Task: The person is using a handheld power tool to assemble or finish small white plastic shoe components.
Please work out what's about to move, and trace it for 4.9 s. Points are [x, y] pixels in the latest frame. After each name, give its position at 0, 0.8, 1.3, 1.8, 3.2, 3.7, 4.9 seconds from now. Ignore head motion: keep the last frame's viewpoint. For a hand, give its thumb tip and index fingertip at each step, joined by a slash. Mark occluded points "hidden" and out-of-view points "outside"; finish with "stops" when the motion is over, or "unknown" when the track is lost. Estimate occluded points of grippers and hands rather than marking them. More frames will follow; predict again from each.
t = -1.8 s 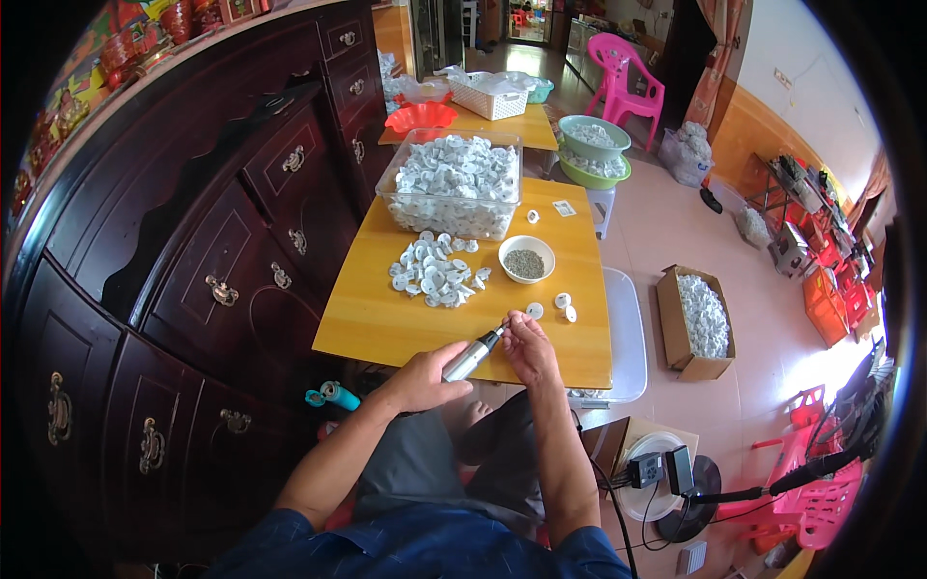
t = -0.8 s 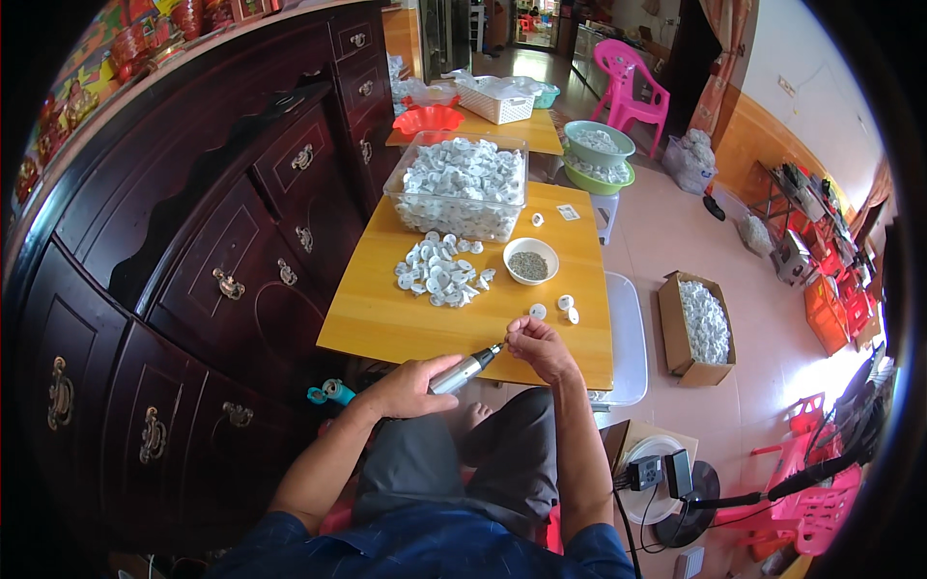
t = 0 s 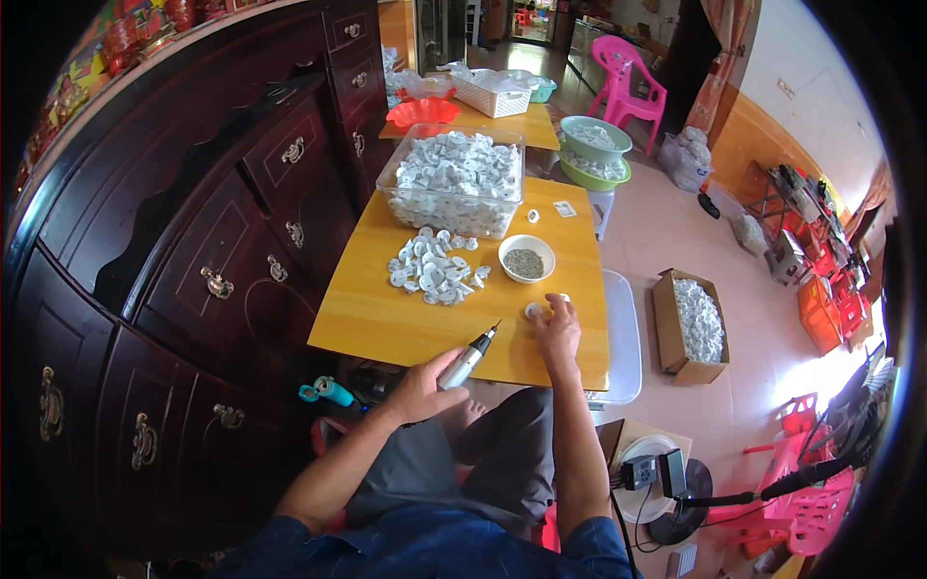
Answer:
silver electric screwdriver: [466, 360] [481, 357] stops
small round white plastic part: [533, 310] [521, 319] stops
left hand: [464, 393]/[464, 348] [481, 386]/[481, 346] [482, 385]/[483, 344] [479, 385]/[481, 345] [480, 386]/[482, 348] [479, 386]/[481, 349] [484, 380]/[491, 357]
right hand: [538, 311]/[547, 300] [519, 322]/[522, 311] stops

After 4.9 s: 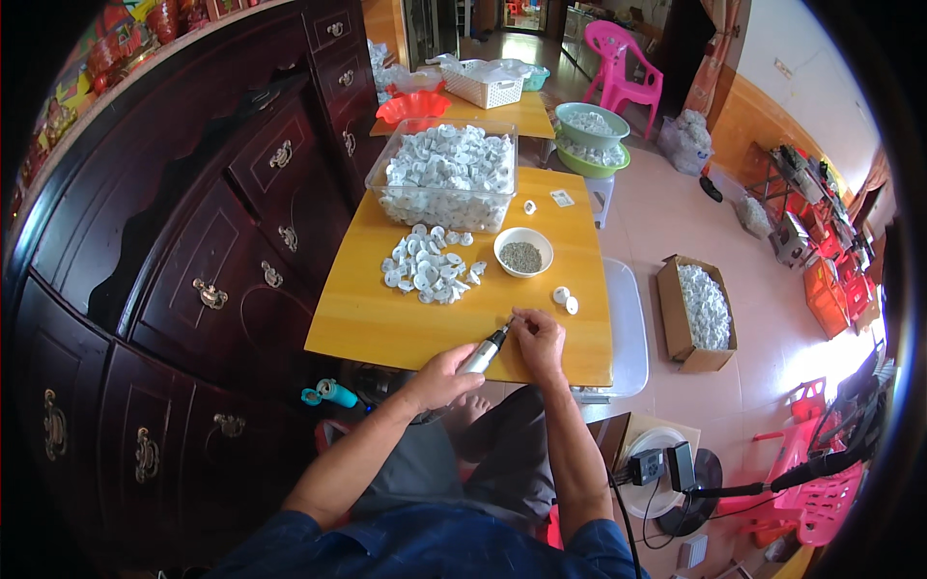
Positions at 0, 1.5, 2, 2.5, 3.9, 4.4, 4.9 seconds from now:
silver electric screwdriver: [482, 353] [459, 333] [466, 333] [454, 326] [439, 317] stops
small round white plastic part: [519, 317] [549, 318] stops
small round white plastic part: [474, 276] [474, 276] [474, 276] [474, 276] [477, 279] [483, 288] [505, 303]
left hand: [482, 379]/[489, 354] [455, 361]/[468, 326] [458, 362]/[470, 329] [447, 356]/[460, 318] [435, 344]/[445, 309] [439, 346]/[448, 311] [441, 349]/[451, 315]
right hand: [515, 320]/[519, 310] [519, 263]/[522, 257] [521, 261]/[523, 256] [503, 286]/[502, 280] [478, 287]/[484, 274] [483, 294]/[492, 292] [493, 306]/[502, 304]

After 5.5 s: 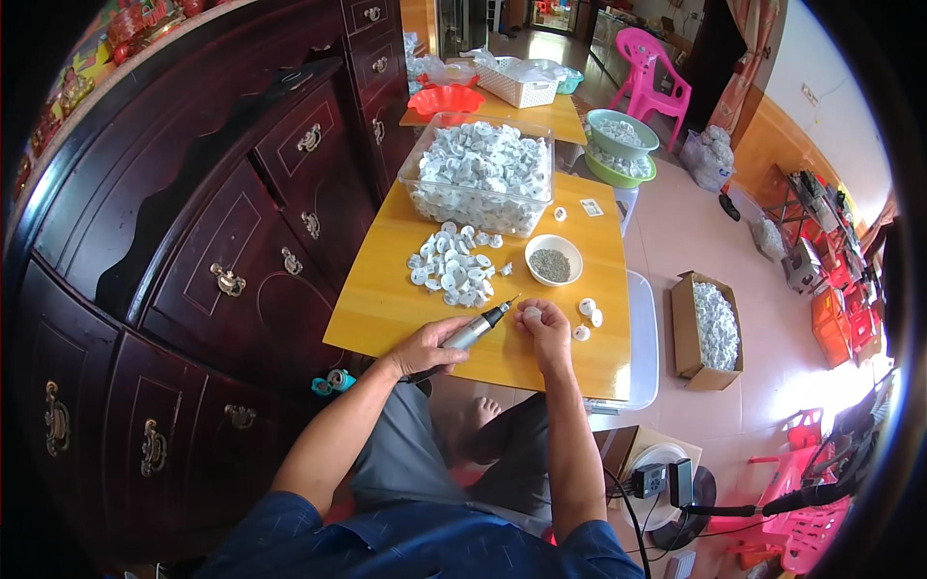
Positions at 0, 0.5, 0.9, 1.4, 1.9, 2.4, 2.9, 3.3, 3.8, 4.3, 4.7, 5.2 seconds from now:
small round white plastic part: [532, 314] [532, 310] [531, 311] [531, 312] [527, 313] [529, 313] [584, 305] hidden hidden hidden hidden hidden
right hand: [528, 310]/[525, 302] [525, 311]/[527, 297] [523, 312]/[523, 298] [522, 315]/[521, 301] [521, 315]/[520, 303] [520, 315]/[521, 302] [578, 304]/[579, 293] [550, 269]/[549, 265] [547, 266]/[548, 263] [550, 259]/[549, 258] [553, 263]/[554, 259] [559, 255]/[558, 250]

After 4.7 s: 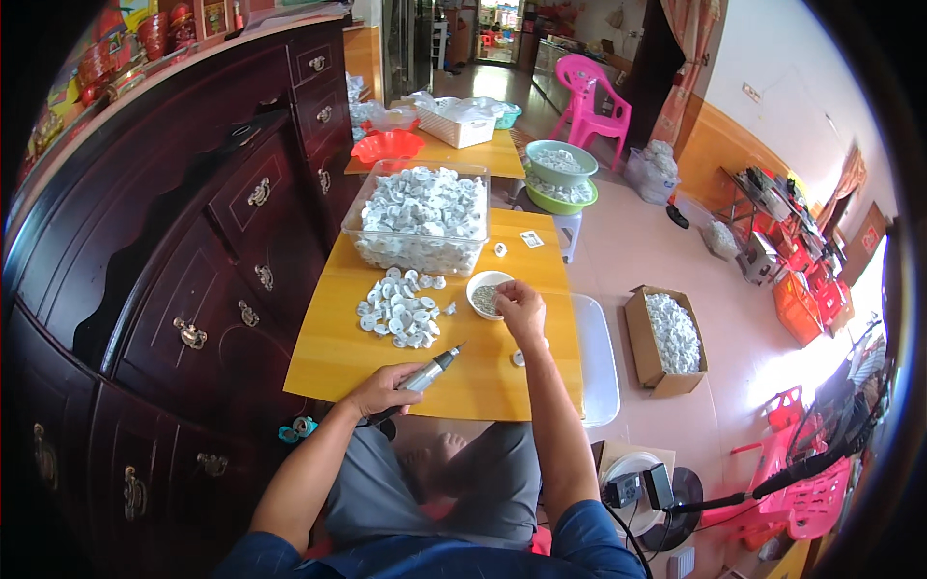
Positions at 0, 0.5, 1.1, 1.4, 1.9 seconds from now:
right hand: [497, 297]/[498, 293] [503, 289]/[502, 284] [478, 328]/[478, 324] [468, 332]/[468, 331] [470, 333]/[473, 332]

